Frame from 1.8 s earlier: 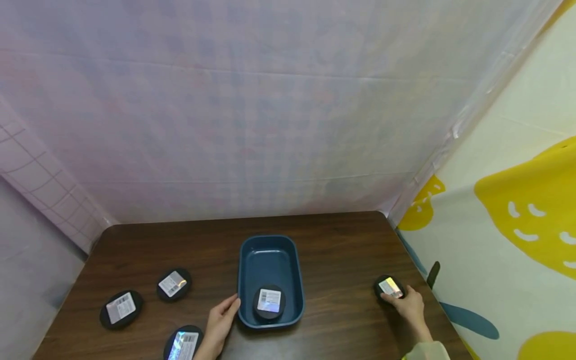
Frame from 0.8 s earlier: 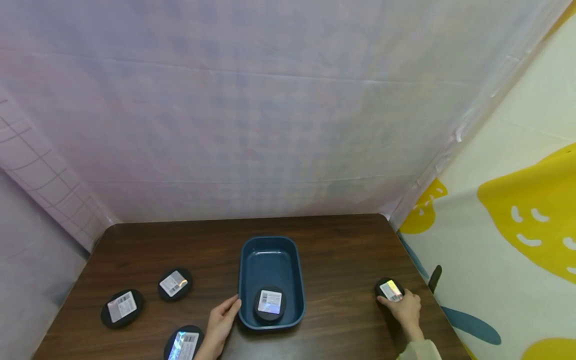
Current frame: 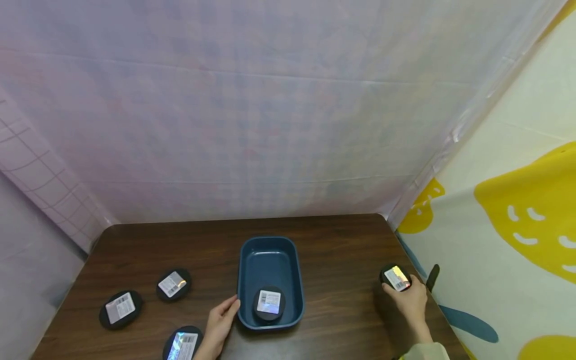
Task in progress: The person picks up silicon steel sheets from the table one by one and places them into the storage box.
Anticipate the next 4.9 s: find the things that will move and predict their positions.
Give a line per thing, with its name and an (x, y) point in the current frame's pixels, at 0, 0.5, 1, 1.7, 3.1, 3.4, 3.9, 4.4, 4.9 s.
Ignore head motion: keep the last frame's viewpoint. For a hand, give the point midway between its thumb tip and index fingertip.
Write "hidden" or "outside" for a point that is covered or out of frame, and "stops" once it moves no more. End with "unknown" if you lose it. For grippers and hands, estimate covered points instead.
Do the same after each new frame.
black round silicon steel sheet with white label: (396, 278) (397, 265) (398, 253) (396, 242) (353, 240) (336, 240) (314, 244) (293, 247) (276, 251)
right hand: (393, 280) (395, 266) (396, 255) (393, 244) (351, 240) (334, 242) (311, 245) (291, 248) (275, 252)

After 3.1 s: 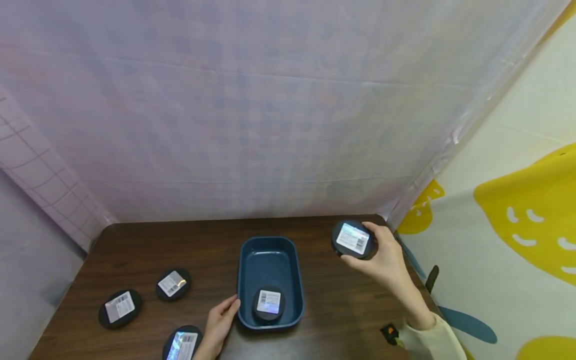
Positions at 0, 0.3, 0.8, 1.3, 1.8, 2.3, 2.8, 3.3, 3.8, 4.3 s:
black round silicon steel sheet with white label: (354, 240) (337, 240) (314, 244) (294, 247) (277, 251) (268, 260) (266, 271) (266, 278) (264, 283) (265, 290)
right hand: (351, 241) (335, 242) (312, 245) (292, 247) (276, 252) (268, 260) (265, 269) (264, 278) (263, 283) (264, 290)

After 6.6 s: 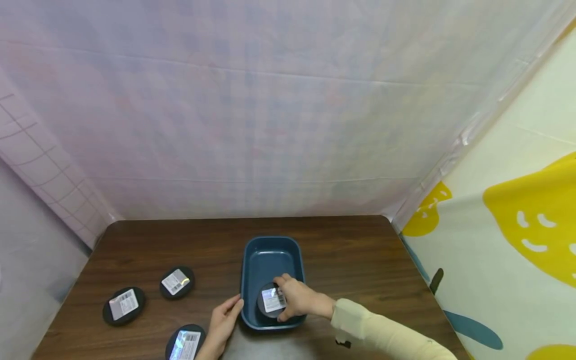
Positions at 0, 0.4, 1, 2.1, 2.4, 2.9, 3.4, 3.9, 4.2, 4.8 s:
black round silicon steel sheet with white label: (185, 345) (185, 345) (185, 345) (185, 345) (185, 345) (187, 345) (187, 344) (179, 326) (171, 305) (172, 280)
left hand: (240, 296) (240, 296) (236, 297) (197, 310) (188, 327) (188, 343) (187, 343) (178, 325) (170, 303) (171, 278)
right hand: (274, 299) (274, 298) (271, 291) (300, 264) (304, 264) (301, 271) stops

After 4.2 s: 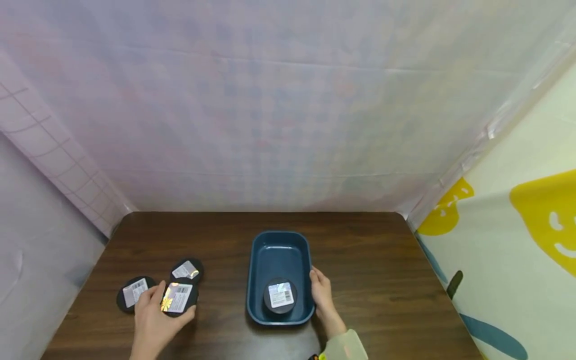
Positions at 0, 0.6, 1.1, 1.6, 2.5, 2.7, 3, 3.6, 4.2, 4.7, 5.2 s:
black round silicon steel sheet with white label: (178, 297) (178, 273) (177, 259) (189, 248) (222, 233) (233, 230) (247, 231) (269, 231) (275, 229) (278, 228) (278, 233)
left hand: (178, 295) (178, 271) (177, 258) (188, 247) (221, 230) (233, 229) (248, 229) (270, 229) (275, 228) (277, 227) (277, 231)

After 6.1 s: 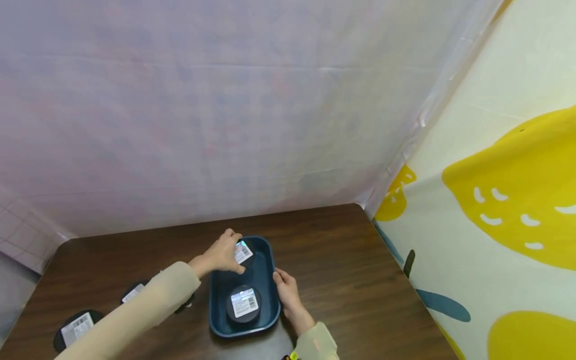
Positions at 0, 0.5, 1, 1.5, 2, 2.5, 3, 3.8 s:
black round silicon steel sheet with white label: (240, 253) (241, 257) (240, 264) (240, 267) stops
left hand: (241, 253) (242, 258) (240, 264) (240, 269) (240, 270) (239, 271) (239, 270) (222, 258)

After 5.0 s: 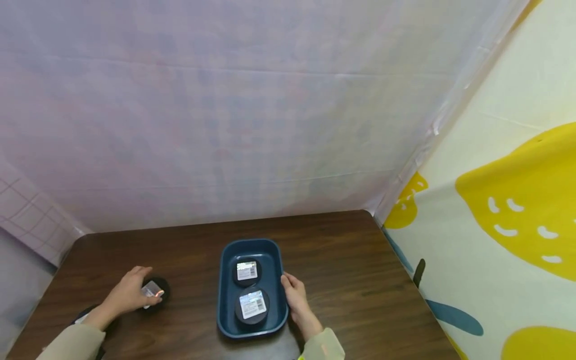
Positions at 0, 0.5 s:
left hand: (157, 283) (149, 293)

